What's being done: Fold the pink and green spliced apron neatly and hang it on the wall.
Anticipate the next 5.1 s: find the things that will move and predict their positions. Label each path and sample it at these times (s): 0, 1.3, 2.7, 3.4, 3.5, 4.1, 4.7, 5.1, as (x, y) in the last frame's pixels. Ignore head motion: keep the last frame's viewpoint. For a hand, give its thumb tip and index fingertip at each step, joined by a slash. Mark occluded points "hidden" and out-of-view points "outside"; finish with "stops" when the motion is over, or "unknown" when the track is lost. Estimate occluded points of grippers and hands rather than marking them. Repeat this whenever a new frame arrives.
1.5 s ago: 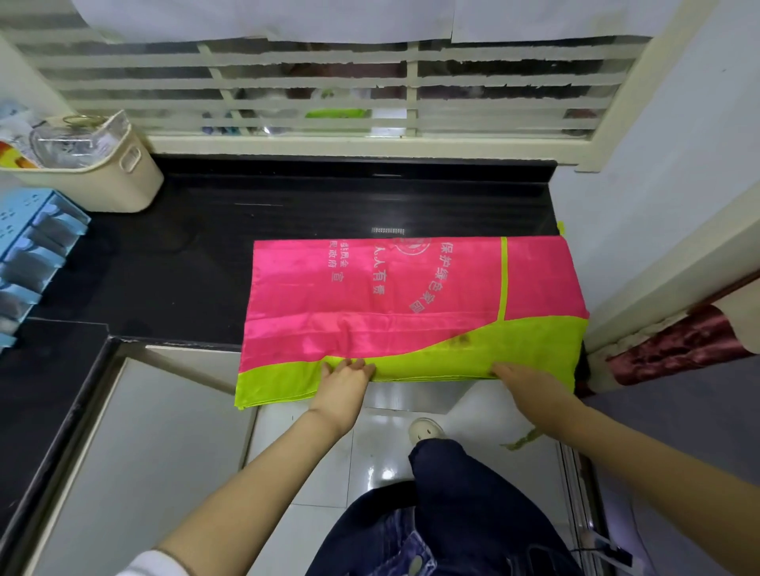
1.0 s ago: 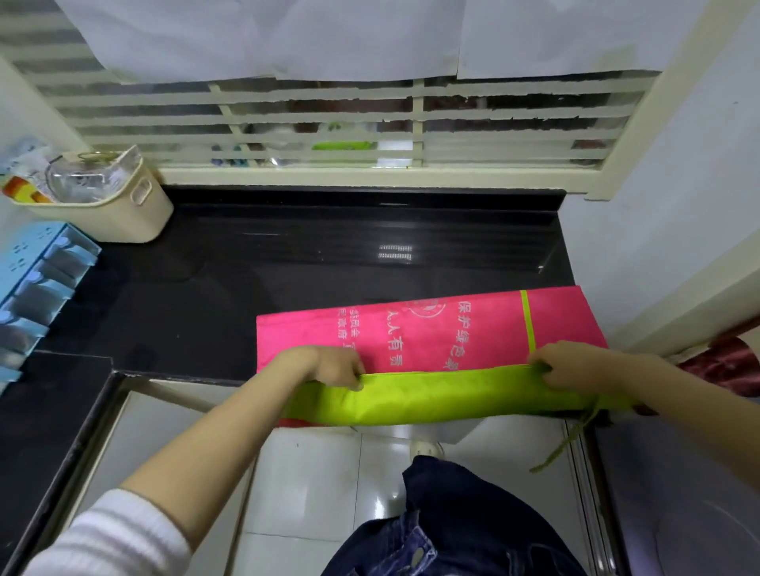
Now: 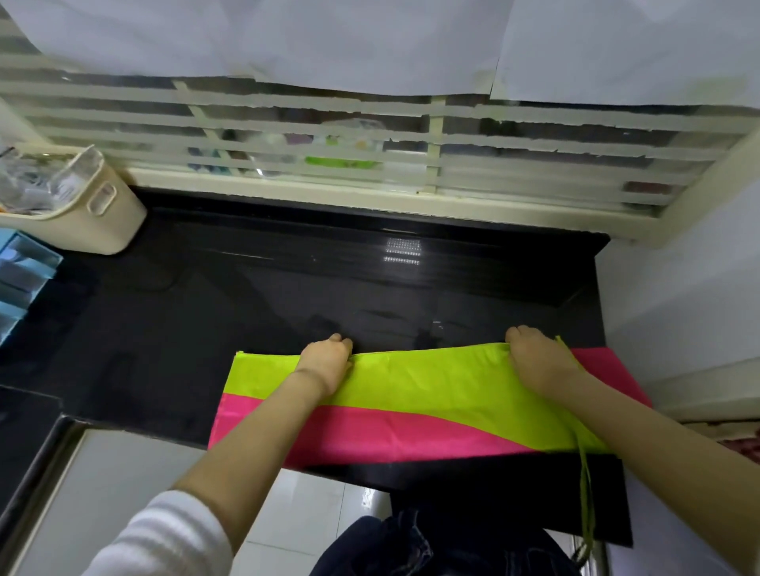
pink and green apron: (427, 404) (432, 383) (377, 397) (396, 399) (399, 401) (411, 404) (392, 397) (391, 397)
left hand: (347, 352)/(344, 347) (234, 392)/(210, 383) (301, 404)/(319, 361) (398, 400)/(407, 363) (403, 398)/(409, 367) (467, 326)/(472, 345) (477, 376)/(473, 349) (464, 406)/(473, 355)
right hand: (516, 343)/(507, 336) (363, 398)/(355, 348) (383, 408)/(386, 359) (522, 417)/(541, 426) (522, 418)/(539, 405) (515, 428)/(503, 379) (518, 417)/(499, 379) (497, 349)/(469, 330)

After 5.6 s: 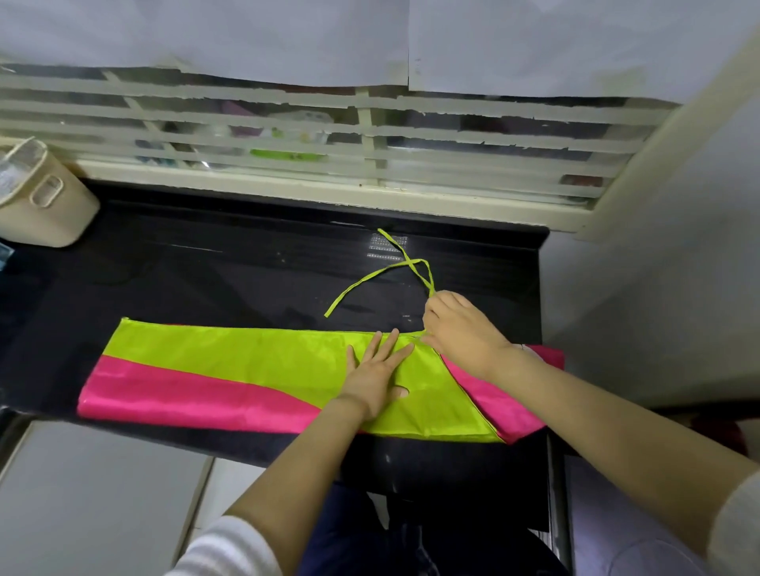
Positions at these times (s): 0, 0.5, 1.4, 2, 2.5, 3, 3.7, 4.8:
pink and green apron: (327, 380) (325, 375) (326, 375) (337, 371) (337, 371) (337, 371) (241, 365) (334, 333)
left hand: (402, 388)/(411, 340) (404, 377)/(408, 329) (380, 397)/(372, 380) (392, 409)/(384, 375) (286, 401)/(274, 368) (203, 388)/(207, 344) (90, 341)/(69, 354) (238, 351)/(227, 353)
right hand: (432, 356)/(441, 333) (443, 446)/(461, 454) (463, 392)/(477, 369) (444, 411)/(413, 362) (399, 393)/(390, 346) (263, 393)/(273, 347) (226, 378)/(239, 329) (320, 295)/(306, 302)

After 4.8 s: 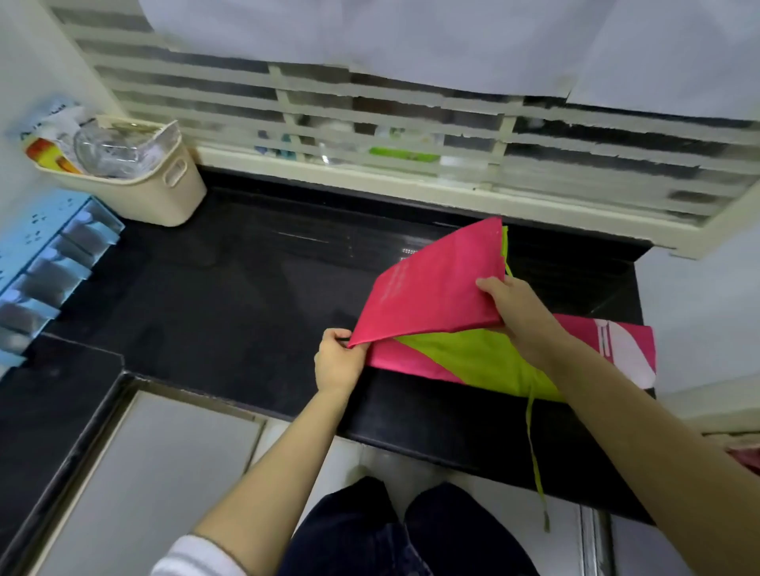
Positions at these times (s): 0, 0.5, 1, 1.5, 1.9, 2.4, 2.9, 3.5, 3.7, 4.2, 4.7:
pink and green apron: (475, 321) (509, 334) (508, 331) (521, 335) (482, 319) (438, 333) (441, 338) (437, 337) (452, 335) (464, 350) (479, 352)
left hand: (367, 333)/(354, 335) (413, 299)/(404, 304) (399, 350)/(382, 312) (413, 303)/(405, 293) (359, 301)/(375, 284) (348, 370)/(354, 337) (428, 387)/(429, 339) (477, 364)/(488, 330) (516, 354)/(532, 314) (568, 393)/(559, 343) (553, 370)/(523, 337)
right hand: (473, 282)/(463, 287) (517, 343)/(519, 348) (524, 338)/(526, 344) (537, 348)/(538, 357) (509, 337)/(509, 344) (487, 333)/(485, 343) (507, 349)/(514, 361) (553, 361)/(542, 323) (564, 362)/(542, 325) (560, 343)/(561, 353) (573, 344)/(594, 343)

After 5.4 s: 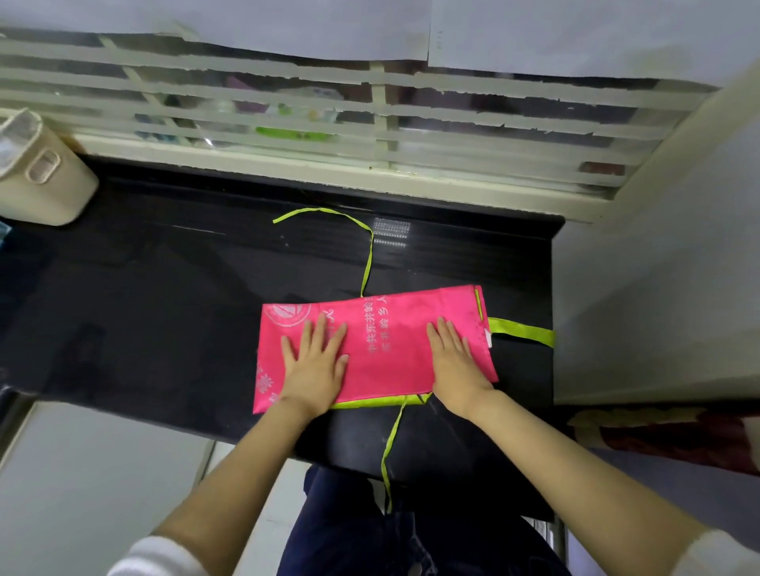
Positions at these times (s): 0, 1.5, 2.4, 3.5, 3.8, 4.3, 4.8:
pink and green apron: (374, 349) (413, 365) (430, 392) (442, 384) (439, 385) (436, 382) (430, 372)
left hand: (345, 350)/(342, 318) (434, 401)/(443, 363) (346, 397)/(399, 371) (379, 402)/(366, 424) (385, 380)/(373, 409) (379, 394)/(370, 407) (382, 387)/(371, 410)
right hand: (446, 373)/(434, 316) (564, 418)/(554, 407) (450, 482)/(448, 411) (481, 440)/(482, 453) (482, 429)/(486, 461) (481, 417)/(492, 428) (480, 400)/(493, 414)

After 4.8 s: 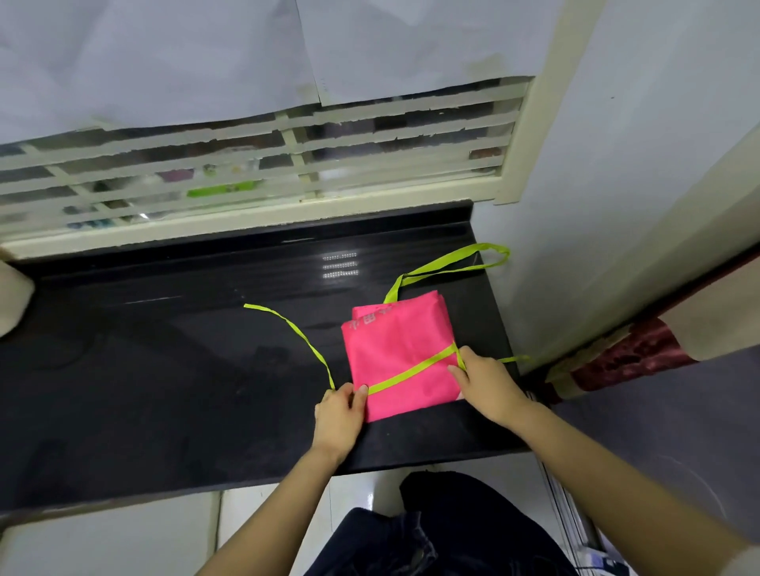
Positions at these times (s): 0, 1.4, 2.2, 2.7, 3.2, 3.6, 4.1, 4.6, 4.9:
pink and green apron: (401, 356) (411, 352) (409, 351) (409, 351) (406, 352) (403, 366) (402, 361) (402, 364) (399, 373)
left hand: (364, 385)/(360, 407) (401, 372)/(402, 317) (399, 348)/(397, 314) (414, 417)/(399, 361) (375, 401)/(389, 378) (380, 388)/(374, 397) (360, 361)/(355, 376) (354, 351)/(349, 368) (347, 354)/(341, 369)
right hand: (450, 365)/(463, 372) (446, 359)/(461, 353) (417, 352)/(428, 299) (440, 431)/(438, 377) (452, 372)/(429, 362) (440, 373)/(449, 376) (440, 342)/(451, 339) (434, 341)/(453, 345) (429, 353)/(448, 368)

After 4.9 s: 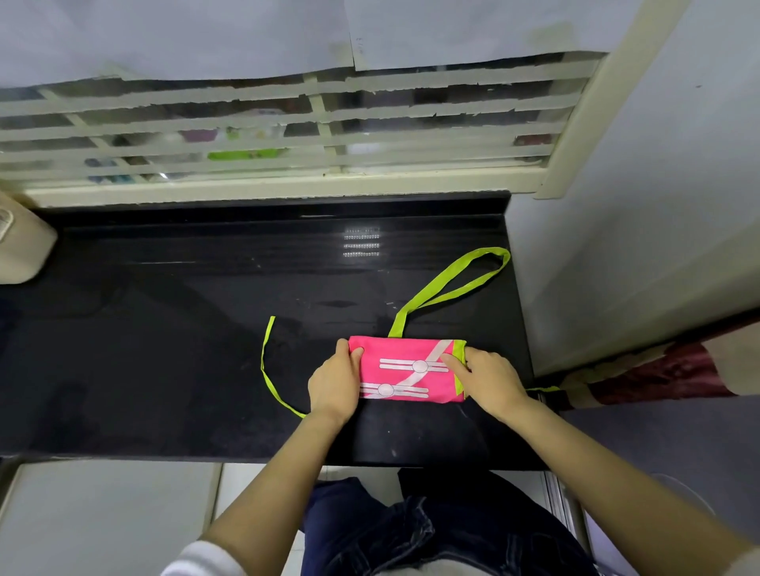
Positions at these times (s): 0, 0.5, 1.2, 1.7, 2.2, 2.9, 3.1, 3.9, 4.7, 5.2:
pink and green apron: (407, 369) (408, 381) (402, 379) (411, 403) (405, 390) (403, 378) (401, 374) (400, 379) (405, 397) (412, 356)
left hand: (356, 344)/(348, 358) (401, 380)/(393, 361) (386, 392)/(400, 369) (398, 466)/(416, 411) (393, 416)/(402, 412) (391, 378)/(388, 387) (389, 371)/(386, 384) (376, 375)/(370, 383) (370, 384)/(366, 381) (390, 355)/(387, 380)
right hand: (442, 354)/(460, 370) (443, 365)/(463, 379) (441, 436)/(430, 402) (458, 437)/(423, 426) (416, 442)/(411, 392) (411, 368)/(430, 368) (403, 357)/(429, 352) (400, 364)/(418, 351) (404, 393)/(424, 387) (413, 360)/(438, 352)

